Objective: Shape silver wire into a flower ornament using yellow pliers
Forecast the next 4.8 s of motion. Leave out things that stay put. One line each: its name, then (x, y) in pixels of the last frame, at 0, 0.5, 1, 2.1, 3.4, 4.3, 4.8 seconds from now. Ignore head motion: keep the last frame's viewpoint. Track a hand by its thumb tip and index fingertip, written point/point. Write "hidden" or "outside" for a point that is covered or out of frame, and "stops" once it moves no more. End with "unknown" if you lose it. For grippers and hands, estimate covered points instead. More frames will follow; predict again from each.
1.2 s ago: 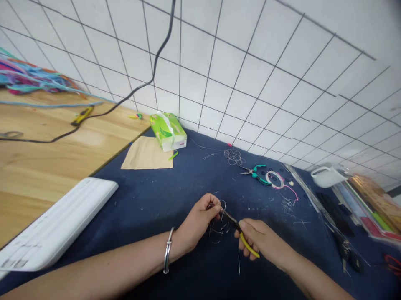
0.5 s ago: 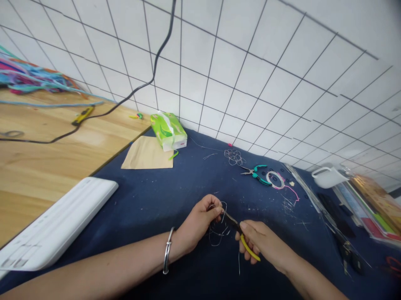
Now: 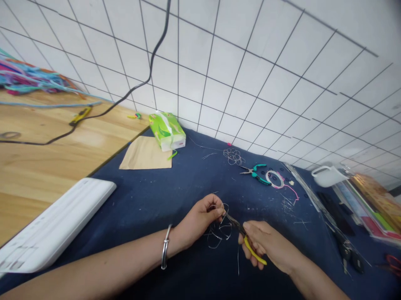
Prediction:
yellow-handled pliers: (243, 234) (245, 236) (232, 207) (230, 204) (231, 195) stops
silver wire flower ornament: (219, 227) (219, 228) (211, 202) (210, 204) (217, 209) (220, 206) (220, 206)
left hand: (224, 210)/(223, 211) (224, 216)/(223, 212) (212, 194)/(212, 191) (211, 191)/(213, 194) (214, 195)/(216, 195) (218, 191)/(217, 194) (218, 191)/(218, 193)
right hand: (246, 223)/(241, 241) (245, 221)/(240, 242) (233, 195)/(229, 213) (231, 196)/(228, 211) (238, 200)/(232, 190) (239, 199)/(234, 188) (241, 198)/(234, 188)

